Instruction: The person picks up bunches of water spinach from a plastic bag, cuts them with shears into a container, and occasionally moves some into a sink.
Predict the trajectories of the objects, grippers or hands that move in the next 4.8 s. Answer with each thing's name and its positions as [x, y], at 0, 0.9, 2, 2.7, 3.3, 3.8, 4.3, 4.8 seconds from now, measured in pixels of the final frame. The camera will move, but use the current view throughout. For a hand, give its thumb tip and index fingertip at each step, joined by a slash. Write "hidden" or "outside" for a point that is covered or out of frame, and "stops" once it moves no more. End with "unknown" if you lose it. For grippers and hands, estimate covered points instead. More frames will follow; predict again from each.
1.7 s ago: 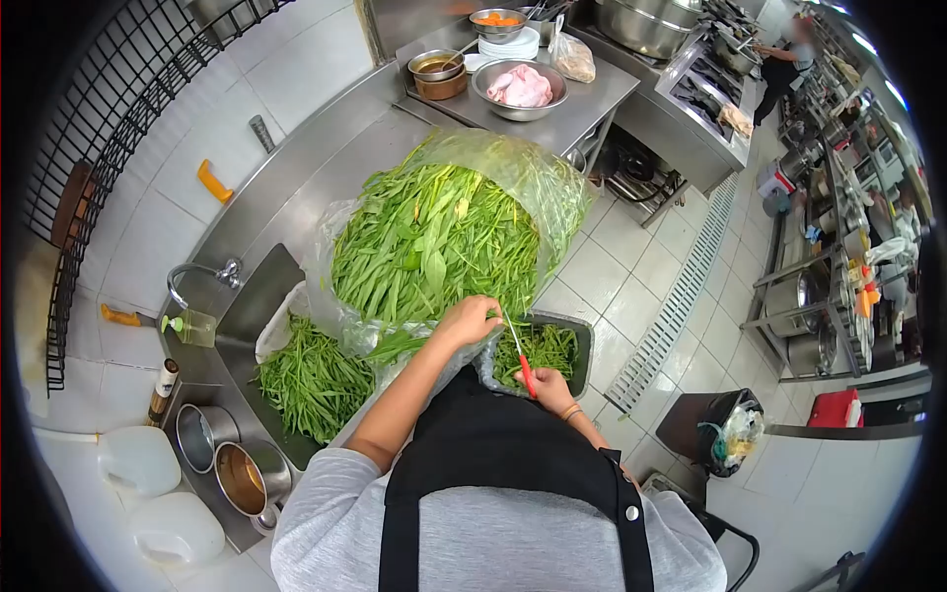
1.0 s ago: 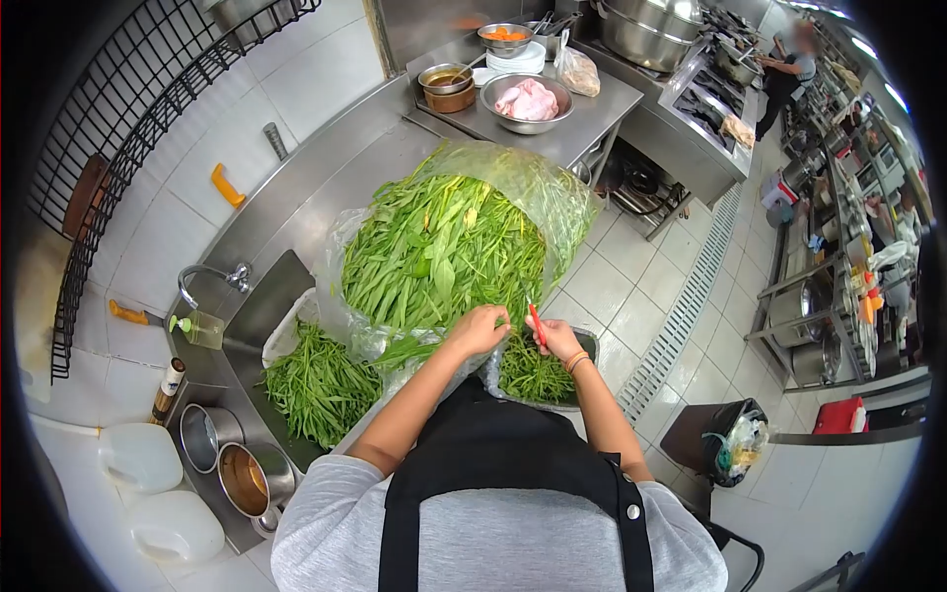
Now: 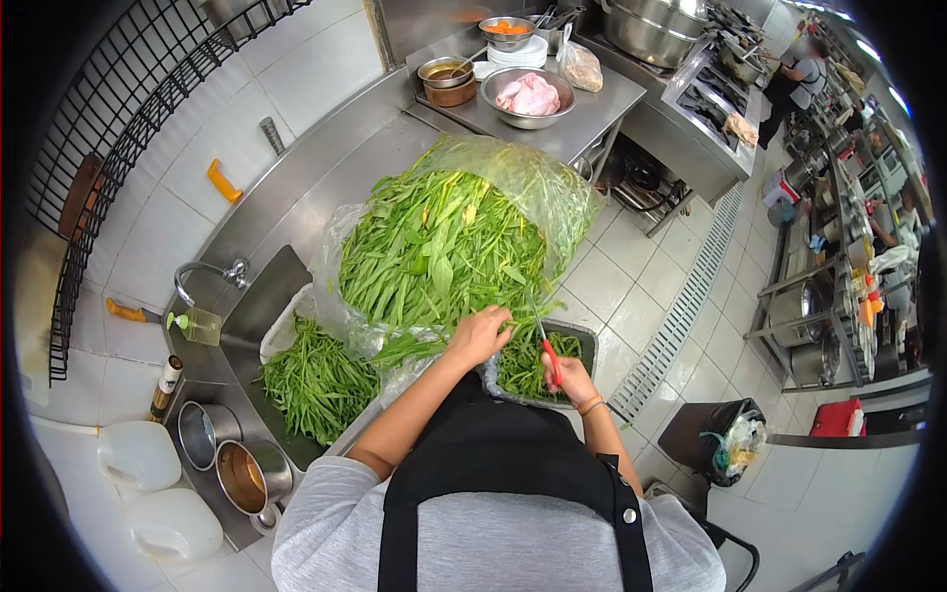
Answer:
red-handled kitchen shears: [549, 352] [531, 318] [524, 305] [528, 293] [553, 327] [536, 337] [513, 320] [494, 310]
bunch of water spinach: [512, 321] [484, 289] [489, 270] [429, 243] [436, 309] [343, 285] hidden hidden
left hand: [509, 329]/[506, 319] [488, 295]/[480, 280] [492, 279]/[494, 264] [441, 252]/[426, 242] [452, 310]/[439, 302] [352, 255]/[351, 254] [338, 336]/[315, 314] [452, 272]/[447, 269]
right hand: [545, 354]/[547, 376] [532, 322]/[532, 347] [522, 306]/[524, 338] [512, 310]/[531, 326] [554, 345]/[565, 342] [529, 347]/[546, 354] [509, 338]/[529, 347] [489, 312]/[502, 335]

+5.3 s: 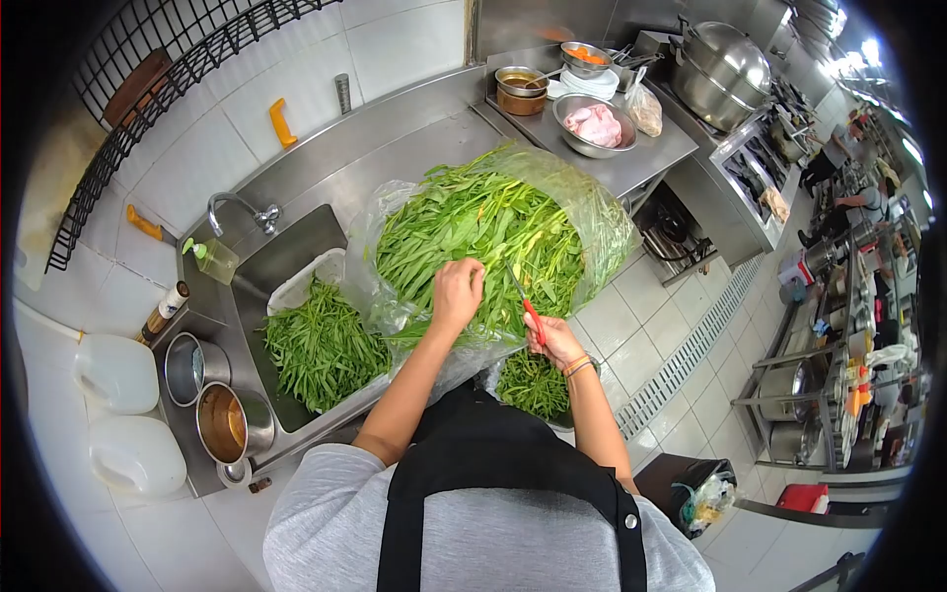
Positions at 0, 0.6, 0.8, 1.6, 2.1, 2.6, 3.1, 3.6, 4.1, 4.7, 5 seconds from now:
red-handled kitchen shears: [530, 309] [536, 297] [533, 298] [554, 260] [580, 356] [562, 368] [575, 404] [608, 378] [606, 382] [560, 344] [568, 385]
bunch of water spinach: hidden [467, 257] [483, 258] [494, 266] [501, 272] [537, 306] [557, 374] [558, 320] [545, 273] [530, 303] [553, 345]
left hand: [480, 272]/[477, 269] [480, 257]/[464, 255] [488, 262]/[475, 255] [525, 300]/[510, 291] [517, 271]/[513, 269] [539, 316]/[535, 311] [565, 383]/[559, 378] [562, 297]/[577, 312] [558, 272]/[552, 263] [544, 310]/[537, 303] [561, 351]/[555, 339]
right hand: [527, 313]/[532, 332] [535, 298]/[536, 325] [527, 304]/[530, 326] [552, 282]/[563, 277] [578, 370]/[590, 367] [558, 381]/[557, 390] [573, 406]/[564, 423] [613, 390]/[589, 397] [602, 392]/[589, 405] [563, 354]/[552, 374] [562, 393]/[555, 412]

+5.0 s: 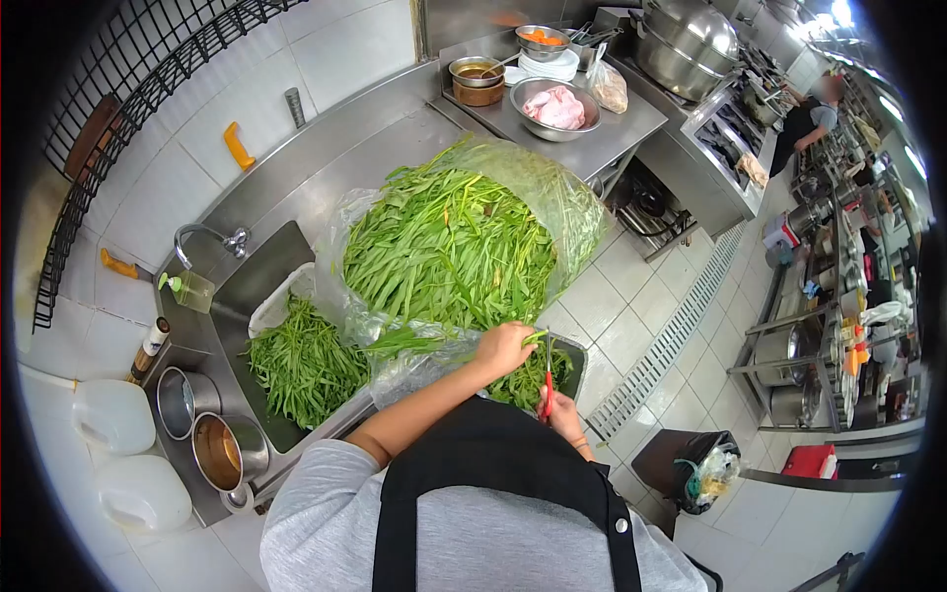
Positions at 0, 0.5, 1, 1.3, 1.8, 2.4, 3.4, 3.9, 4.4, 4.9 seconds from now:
red-handled kitchen shears: [549, 379] [563, 375] [563, 383] [563, 369] [522, 298] [584, 366] [572, 398] [551, 394] [542, 400] [538, 388]
bunch of water spinach: [528, 340] [512, 265] [520, 346] [499, 294] [496, 284] [503, 330] [529, 315] [512, 349] [317, 322] hidden
left hand: [537, 346]/[531, 334] [525, 267]/[510, 264] [528, 356]/[515, 351] [505, 294]/[503, 279] [498, 290]/[503, 282] [532, 341]/[547, 336] [542, 320]/[545, 311] [532, 357]/[535, 348] [328, 309]/[318, 303] [424, 352]/[419, 332]
right hand: [544, 388]/[539, 407] [560, 382]/[551, 402] [558, 390]/[555, 409] [551, 383]/[556, 396] [524, 310]/[534, 303] [567, 380]/[581, 377] [593, 405]/[564, 429] [549, 398]/[549, 418] [537, 392]/[543, 418] [533, 384]/[538, 411]

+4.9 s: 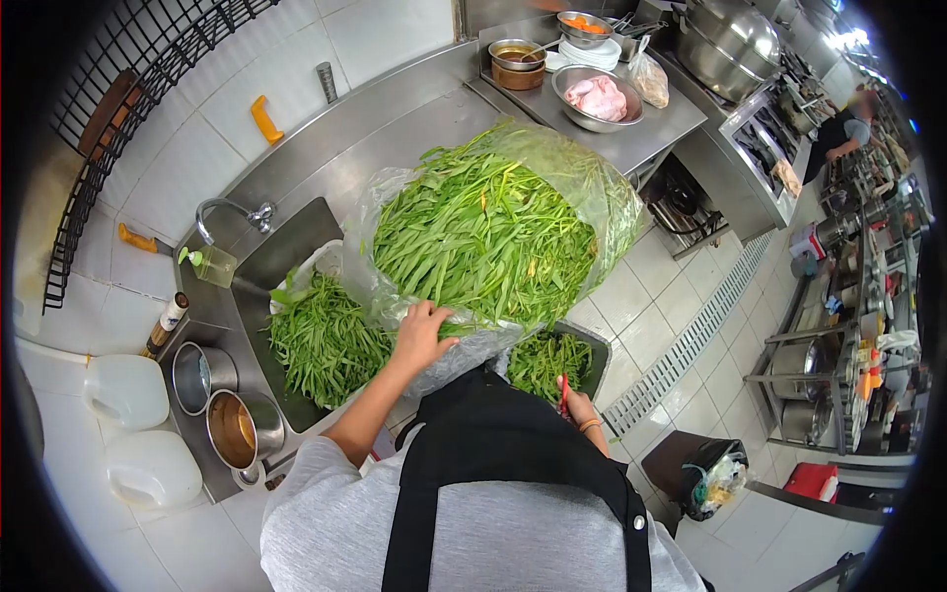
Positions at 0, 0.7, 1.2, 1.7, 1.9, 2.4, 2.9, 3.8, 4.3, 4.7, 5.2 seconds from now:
red-handled kitchen shears: [564, 383] [564, 387] [577, 400] [585, 403] [592, 408] [575, 355] [561, 353] [577, 392] [579, 361] [582, 363] [597, 367]
loose water spinach stalks: [451, 329] [525, 335] hidden hidden hidden hidden hidden hidden hidden hidden hidden
water spinach leaf sprig: hidden [413, 338] [434, 341] [571, 362] hidden hidden hidden hidden hidden hidden hidden
bunch of water spinach: hidden hidden hidden hidden hidden hidden [530, 148] [561, 282] [539, 212] [555, 228] [587, 281]
left hand: [453, 341]/[449, 320] [518, 332]/[509, 311] [430, 352]/[427, 337] [575, 370]/[573, 350] [578, 315]/[573, 304] [539, 229]/[540, 222] [518, 170]/[515, 164] [576, 297]/[572, 287] [547, 215]/[541, 213] [562, 227]/[561, 229] [599, 293]/[596, 282]
right hand: [559, 378]/[561, 406] [557, 379]/[561, 406] [572, 394]/[575, 420] [582, 396]/[579, 422] [590, 402]/[586, 427] [571, 365]/[568, 383] [554, 370]/[559, 386] [579, 392]/[566, 417] [582, 373]/[567, 393] [582, 385]/[569, 397] [586, 392]/[584, 400]

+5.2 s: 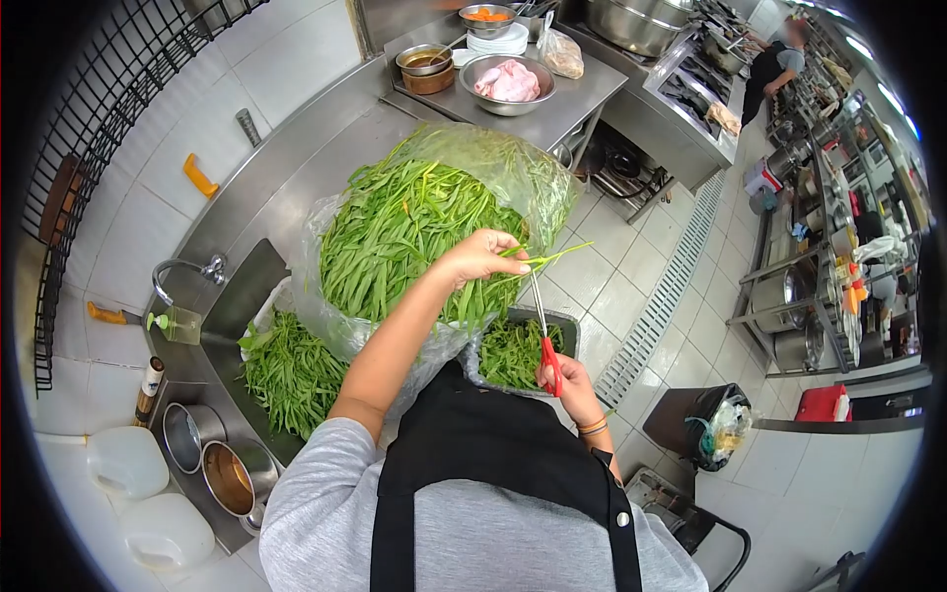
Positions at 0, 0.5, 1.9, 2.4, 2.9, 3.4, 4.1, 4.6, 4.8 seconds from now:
red-handled kitchen shears: [546, 342] [561, 346] [508, 317] [546, 375] [543, 376] [525, 338] [450, 320] [481, 346] [514, 362]
bunch of water spinach: [515, 259] [529, 282] [449, 290] [497, 351] [274, 341] hidden hidden hidden hidden
bunch of water spinach: hidden hidden hidden hidden hidden [381, 208] [399, 311] [427, 341] [481, 343]
left hand: [529, 267]/[525, 258] [537, 296]/[531, 284] [457, 289]/[457, 282] [499, 355]/[503, 348] [286, 347]/[268, 336] [389, 207]/[384, 202] [402, 312]/[397, 310] [429, 341]/[425, 336] [477, 350]/[475, 345]
right hand: [541, 369]/[541, 377] [557, 366]/[553, 382] [519, 324]/[508, 352] [551, 384]/[545, 408] [537, 370]/[539, 398] [521, 347]/[527, 368] [453, 331]/[465, 357] [496, 363]/[498, 385] [522, 375]/[522, 399]

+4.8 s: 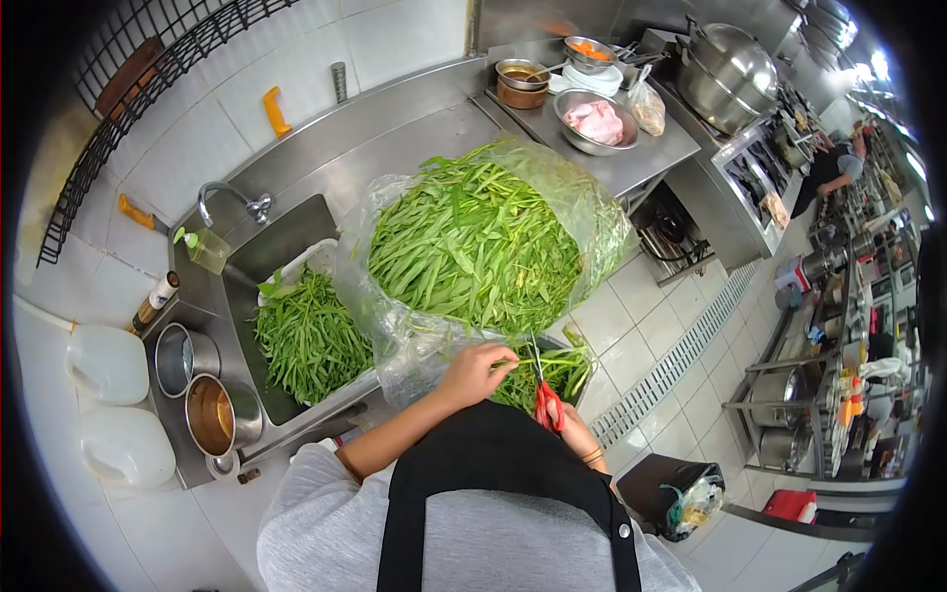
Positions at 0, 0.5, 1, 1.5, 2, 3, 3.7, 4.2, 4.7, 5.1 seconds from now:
red-handled kitchen shears: [543, 386] [561, 401] [554, 366] [550, 395] [560, 393] [593, 388] [561, 365] [543, 354] [484, 320] [466, 324]
bunch of water spinach: [518, 360] [538, 298] [512, 242] [541, 355] [492, 281] [470, 243] [473, 273] [460, 252] [421, 308] [418, 314]
left hand: [513, 365]/[512, 360] [544, 297]/[541, 291] [519, 248]/[514, 241] [539, 356]/[535, 348] [504, 281]/[491, 273] [470, 242]/[463, 232] [476, 281]/[475, 269] [466, 256]/[452, 246] [423, 315]/[419, 304] [415, 320]/[408, 312]
right hand: [548, 400]/[539, 422] [559, 406]/[550, 429] [554, 378]/[543, 400] [545, 406]/[542, 424] [560, 398]/[549, 423] [583, 402]/[579, 418] [550, 386]/[557, 401] [532, 378]/[541, 390] [495, 322]/[496, 356] [468, 336]/[479, 353]

